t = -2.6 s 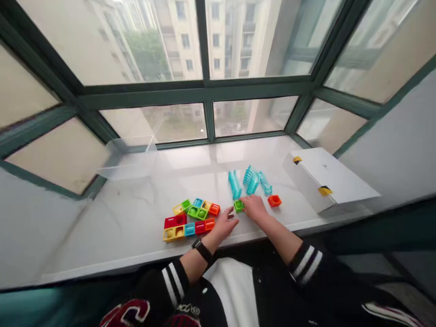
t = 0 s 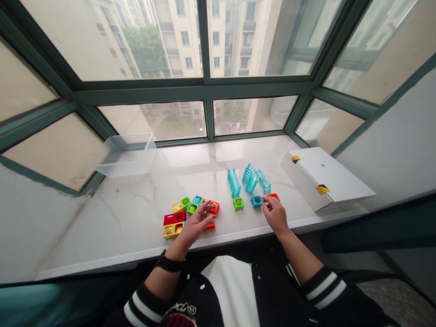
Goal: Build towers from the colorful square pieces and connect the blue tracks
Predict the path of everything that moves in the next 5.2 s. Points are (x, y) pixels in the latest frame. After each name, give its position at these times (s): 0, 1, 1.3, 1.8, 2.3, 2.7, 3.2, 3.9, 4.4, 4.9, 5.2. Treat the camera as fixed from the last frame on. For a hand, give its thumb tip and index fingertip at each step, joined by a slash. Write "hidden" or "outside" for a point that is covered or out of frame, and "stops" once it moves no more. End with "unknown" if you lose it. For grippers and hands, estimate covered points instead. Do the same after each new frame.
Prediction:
orange square block: (211, 225) (212, 220) (225, 213) (240, 207) (242, 208) (233, 216) (231, 214) (232, 215) (240, 208) (287, 193) (277, 194)
left hand: (212, 216)/(210, 201) (210, 214)/(214, 206) (210, 213)/(214, 207) (211, 214)/(210, 217) (209, 213)/(209, 208) (229, 225)/(228, 209) (229, 221)/(226, 213) (230, 222)/(226, 207) (223, 218)/(222, 206) (211, 212)/(210, 204) (210, 212)/(210, 204)
right hand: (264, 202)/(260, 198) (214, 227)/(212, 219) (227, 220)/(227, 211) (242, 213)/(238, 206) (244, 214)/(241, 207) (235, 225)/(232, 211) (227, 224)/(229, 206) (233, 221)/(232, 207) (236, 217)/(238, 201) (281, 196)/(287, 188) (273, 198)/(279, 189)

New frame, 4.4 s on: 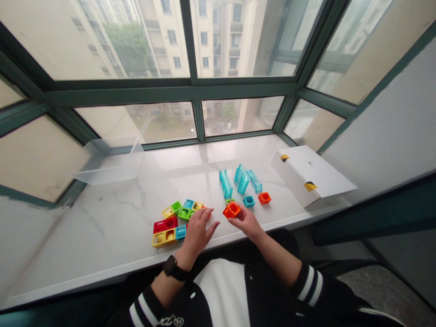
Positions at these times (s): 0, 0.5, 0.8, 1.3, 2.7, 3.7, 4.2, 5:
orange square block: (232, 211) (277, 192) (268, 193) stops
left hand: (216, 221)/(214, 210) (203, 216)/(202, 207) stops
right hand: (228, 219)/(230, 203) (272, 195)/(278, 187) (264, 197)/(270, 188) (263, 200)/(268, 189) (262, 200)/(266, 196) (262, 201)/(267, 196) (261, 201)/(266, 195) (271, 207)/(276, 203)

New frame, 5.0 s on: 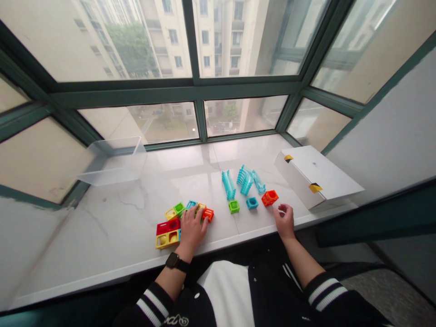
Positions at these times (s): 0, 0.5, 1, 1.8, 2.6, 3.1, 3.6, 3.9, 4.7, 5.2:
red square block: hidden hidden (196, 231) (201, 233) (218, 221) (219, 221) (220, 221) (224, 222) (264, 212) (259, 218)
left hand: (205, 218)/(204, 209) (206, 218)/(204, 208) (165, 220)/(163, 213) (195, 221)/(197, 222) (222, 230)/(218, 217) (223, 230)/(218, 218) (220, 229)/(216, 218) (224, 233)/(220, 219) (199, 224)/(199, 213) (198, 221)/(195, 214)
right hand: (275, 209)/(280, 204) (235, 221)/(231, 218) (224, 230)/(216, 225) (208, 241)/(204, 238) (221, 224)/(224, 224) (222, 227)/(224, 225) (220, 234)/(220, 212) (221, 234)/(221, 214) (260, 217)/(265, 205) (256, 224)/(260, 212)

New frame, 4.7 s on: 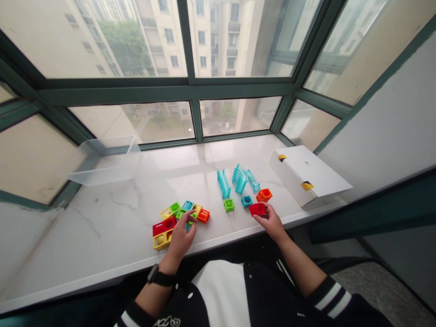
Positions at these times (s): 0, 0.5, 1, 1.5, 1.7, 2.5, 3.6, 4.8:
orange square block: (204, 215) (204, 215) (204, 215) (204, 215) (204, 215) (204, 215) (213, 214) (214, 218)
left hand: (194, 222)/(194, 212) (192, 220)/(190, 212) (190, 221)/(188, 214) (188, 220)/(186, 214) (186, 220)/(183, 214) (186, 220)/(188, 212) (197, 219)/(198, 211) (212, 228)/(212, 214)
right hand: (254, 214)/(259, 204) (251, 222)/(254, 211) (251, 219)/(253, 208) (251, 219)/(253, 209) (251, 220)/(253, 209) (222, 219)/(220, 210) (216, 218)/(213, 211) (216, 225)/(213, 209)

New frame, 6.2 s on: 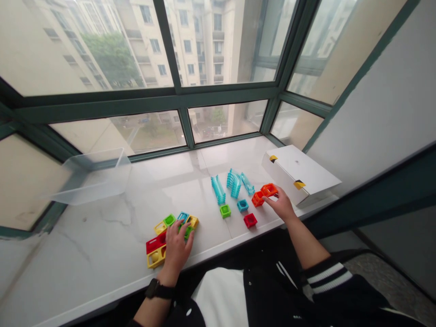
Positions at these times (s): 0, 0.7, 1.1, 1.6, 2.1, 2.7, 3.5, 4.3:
right hand: (263, 196)/(269, 184) (258, 198)/(263, 187) (258, 198)/(263, 187) (258, 198)/(263, 188) (257, 200)/(260, 197) (257, 200)/(260, 197) (257, 200)/(260, 197) (271, 214)/(269, 212)

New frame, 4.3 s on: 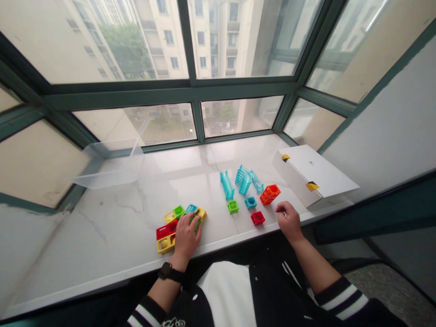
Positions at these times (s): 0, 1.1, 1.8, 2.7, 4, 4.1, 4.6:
yellow square block: (202, 213) (202, 213) (207, 221) (210, 221) (216, 220) (215, 220) (220, 217)
left hand: (200, 223)/(202, 218) (204, 228)/(207, 223) (207, 227)/(207, 220) (205, 227)/(208, 222) (203, 232)/(211, 225) (208, 232)/(210, 224) (207, 230)/(210, 221)
right hand: (280, 213)/(278, 211) (227, 232)/(215, 225) (218, 232)/(211, 220) (220, 227)/(217, 222) (219, 224)/(224, 224) (218, 223)/(224, 225) (227, 223)/(226, 209)

